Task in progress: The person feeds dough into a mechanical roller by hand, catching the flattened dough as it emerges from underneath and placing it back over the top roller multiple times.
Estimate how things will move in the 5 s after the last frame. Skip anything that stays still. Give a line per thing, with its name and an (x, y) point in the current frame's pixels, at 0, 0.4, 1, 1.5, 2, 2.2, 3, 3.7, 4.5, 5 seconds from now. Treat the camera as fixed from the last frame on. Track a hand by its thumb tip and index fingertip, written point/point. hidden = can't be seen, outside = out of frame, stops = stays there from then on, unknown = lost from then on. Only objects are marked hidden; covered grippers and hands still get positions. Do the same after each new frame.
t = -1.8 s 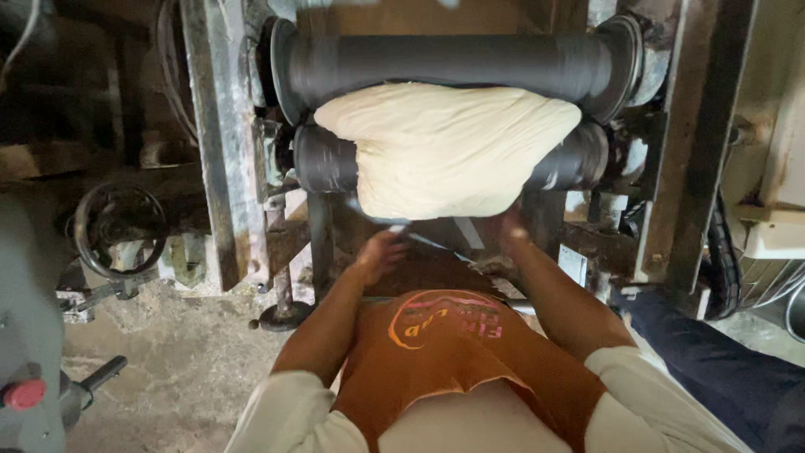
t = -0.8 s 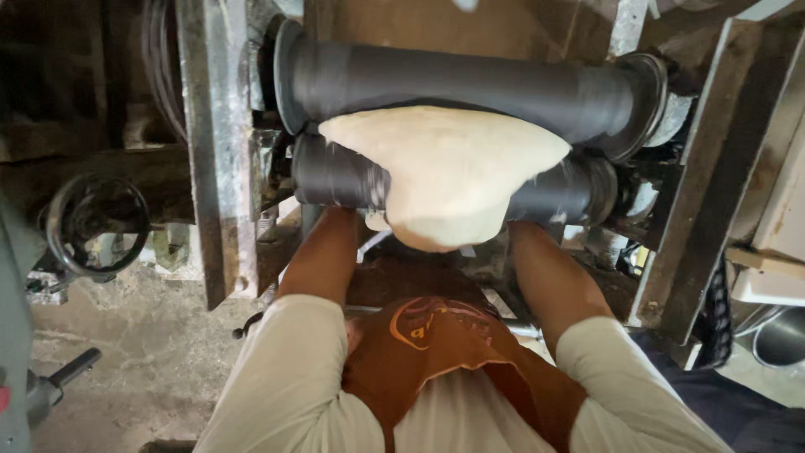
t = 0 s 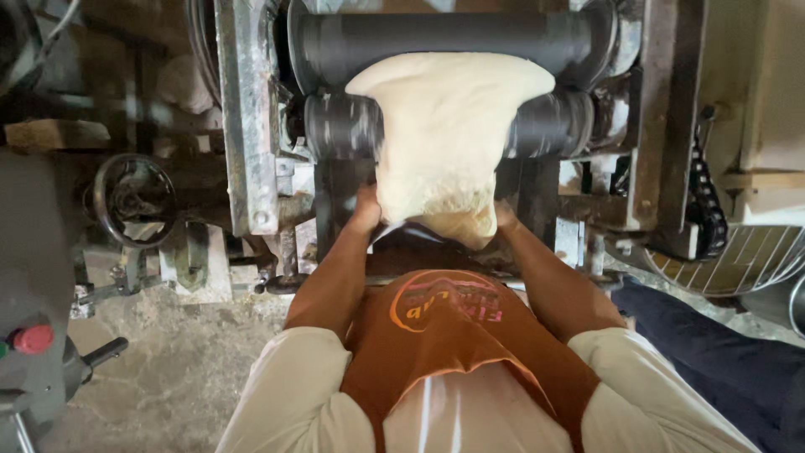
large mass of pale dough: (443, 138) (447, 144) (453, 145) (442, 135) (439, 127) (439, 128) (439, 130) (436, 118) (416, 132) (426, 159)
left hand: (389, 178)/(395, 176) (388, 156)/(399, 148) (361, 166)/(365, 159) (394, 167)/(403, 165) (386, 152)/(401, 155) (405, 155)/(391, 161) (392, 169)/(403, 167) (388, 157)/(387, 135) (369, 174)/(376, 168) (378, 164)/(395, 159)
right hand: (482, 184)/(462, 183) (533, 165)/(496, 160) (513, 146)/(495, 150) (477, 163)/(463, 164) (503, 159)/(485, 143) (488, 158)/(481, 153) (475, 159)/(458, 153) (517, 158)/(477, 152) (476, 181)/(463, 170) (473, 161)/(457, 161)

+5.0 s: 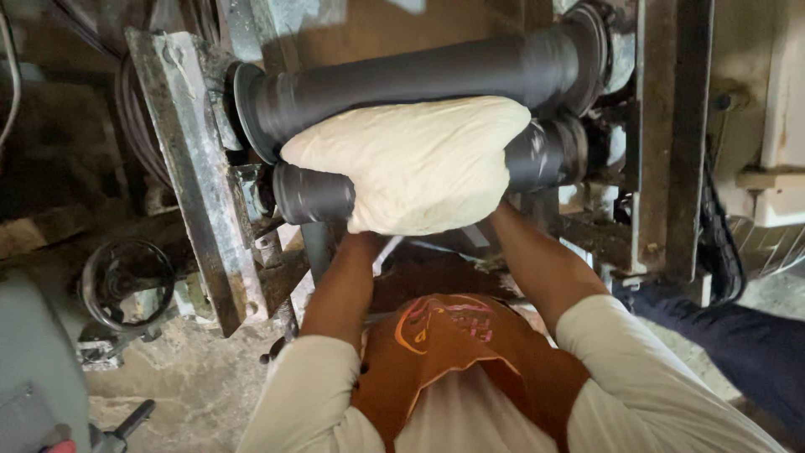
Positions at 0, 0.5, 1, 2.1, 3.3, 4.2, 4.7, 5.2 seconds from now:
large mass of pale dough: (419, 161) (424, 135) (426, 134) (413, 137) (436, 144) (419, 123) (424, 133) (412, 129)
left hand: (370, 174)/(387, 165) (393, 183)/(401, 171) (410, 227)/(372, 184) (386, 205)/(411, 205) (384, 169)/(399, 172) (360, 139)/(361, 148) (346, 166)/(352, 162) (380, 173)/(394, 169)
right hand: (468, 157)/(452, 159) (452, 143)/(430, 139) (552, 188)/(503, 169) (476, 197)/(470, 196) (472, 177)/(458, 177) (482, 127)/(477, 145) (496, 148)/(488, 163) (460, 171)/(453, 180)

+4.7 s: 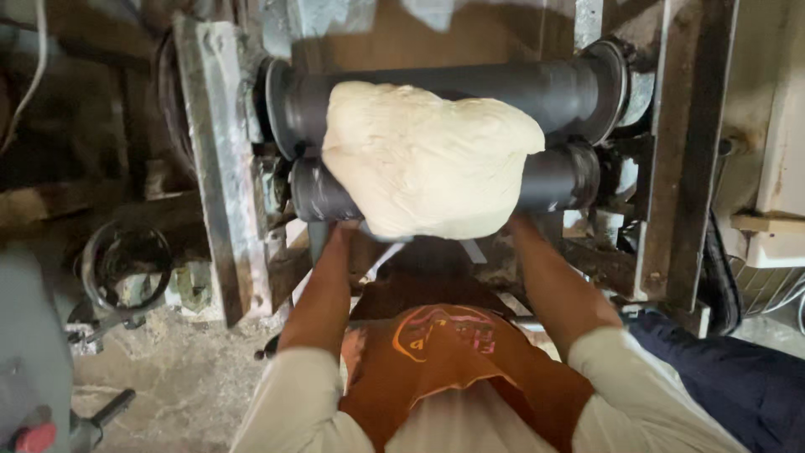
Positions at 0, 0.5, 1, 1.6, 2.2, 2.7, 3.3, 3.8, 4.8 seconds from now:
large mass of pale dough: (431, 159) (420, 155) (432, 134) (435, 151) (438, 148) (425, 131) (406, 159) (419, 154) (402, 152)
left hand: (351, 187)/(357, 182) (386, 198)/(399, 194) (385, 179)/(395, 175) (353, 220)/(348, 203) (387, 187)/(408, 177) (362, 157)/(402, 141) (452, 202)/(447, 152) (356, 24)/(387, 8) (354, 186)/(378, 172)
right hand: (502, 179)/(494, 192) (465, 199)/(457, 206) (479, 185)/(467, 188) (551, 192)/(528, 198) (466, 176)/(449, 171) (459, 156)/(431, 151) (501, 214)/(484, 210) (497, 195)/(492, 191) (464, 190)/(438, 175)

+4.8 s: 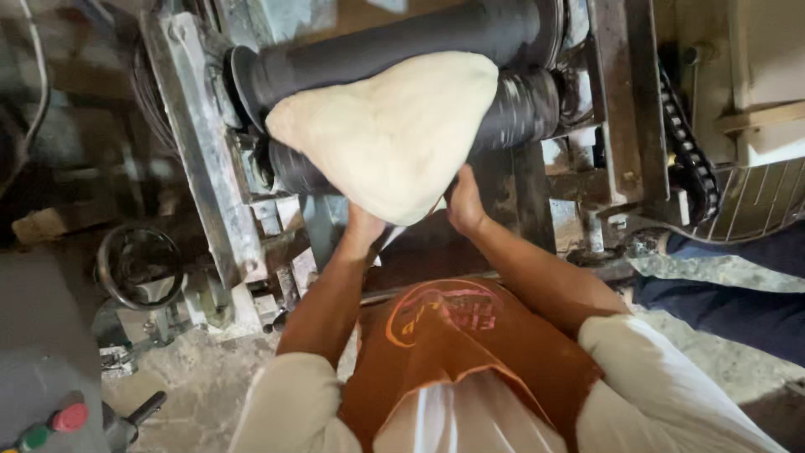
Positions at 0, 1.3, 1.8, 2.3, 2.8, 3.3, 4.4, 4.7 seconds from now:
large mass of pale dough: (396, 132) (411, 122) (421, 138) (427, 157) (428, 137) (426, 158) (427, 115) (439, 137)
left hand: (354, 172)/(376, 157) (383, 168)/(393, 157) (342, 215)/(354, 189) (383, 181)/(398, 173) (378, 210)/(384, 193) (396, 172)/(403, 163) (448, 73)/(415, 25) unknown
right hand: (461, 160)/(435, 150) (445, 146)/(433, 141) (542, 179)/(512, 173) (458, 160)/(443, 159) (484, 169)/(475, 161) (460, 161)/(448, 167) (498, 174)/(488, 177) (507, 161)/(497, 161)

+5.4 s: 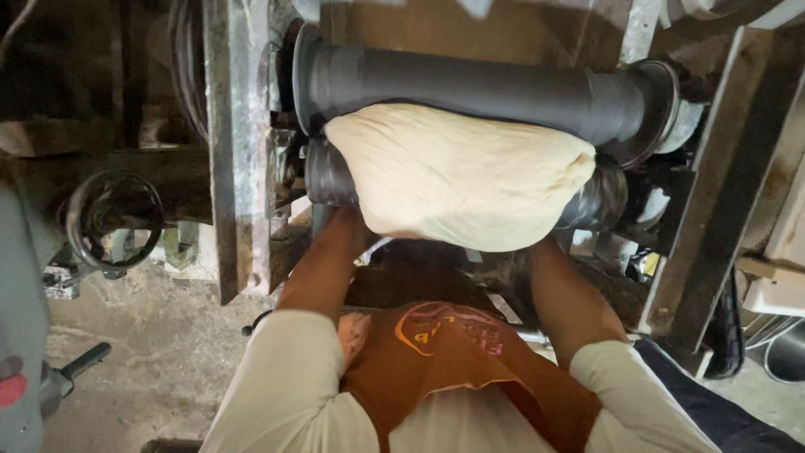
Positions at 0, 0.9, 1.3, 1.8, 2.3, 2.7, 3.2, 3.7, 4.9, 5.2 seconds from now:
large mass of pale dough: (458, 174) (442, 124) (450, 134) (455, 163) (450, 155) (441, 138) (451, 141) (454, 156) (445, 170) (440, 160)
left hand: (367, 171)/(381, 179) (406, 180)/(405, 177) (411, 171)/(404, 168) (365, 179)/(370, 184) (397, 180)/(405, 183) (392, 195)/(394, 197) (406, 183)/(400, 173) (371, 207)/(381, 216) (389, 245)/(374, 226) (382, 218)/(387, 219)
right hand: (513, 174)/(504, 170) (479, 183)/(470, 182) (508, 175)/(492, 165) (517, 183)/(502, 187) (488, 179)/(474, 184) (477, 206)/(463, 210) (512, 182)/(504, 184) (498, 194)/(480, 195) (531, 233)/(505, 215) (474, 211)/(465, 207)

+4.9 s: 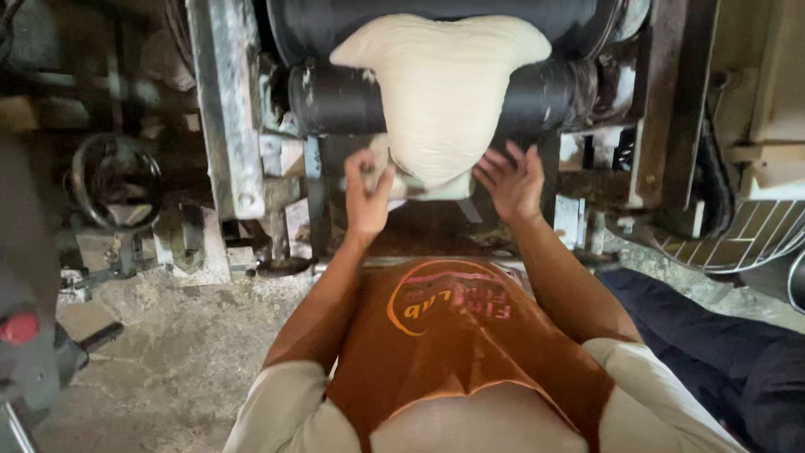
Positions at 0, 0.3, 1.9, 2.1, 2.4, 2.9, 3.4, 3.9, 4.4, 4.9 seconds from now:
large mass of pale dough: (440, 96) (438, 108) hidden (445, 73) (439, 99) (457, 105) (446, 119) (442, 110) (440, 120) (447, 125)
left hand: (390, 179)/(374, 163) (384, 173)/(389, 178) unknown
right hand: (535, 153)/(508, 145) (477, 157)/(468, 157) (532, 155)/(510, 155) (527, 159)/(505, 166) (491, 174)/(474, 183) (466, 114)/(448, 113) (496, 169)/(489, 167) (466, 119)/(457, 116) (455, 152)/(445, 148) (474, 147)/(465, 145)

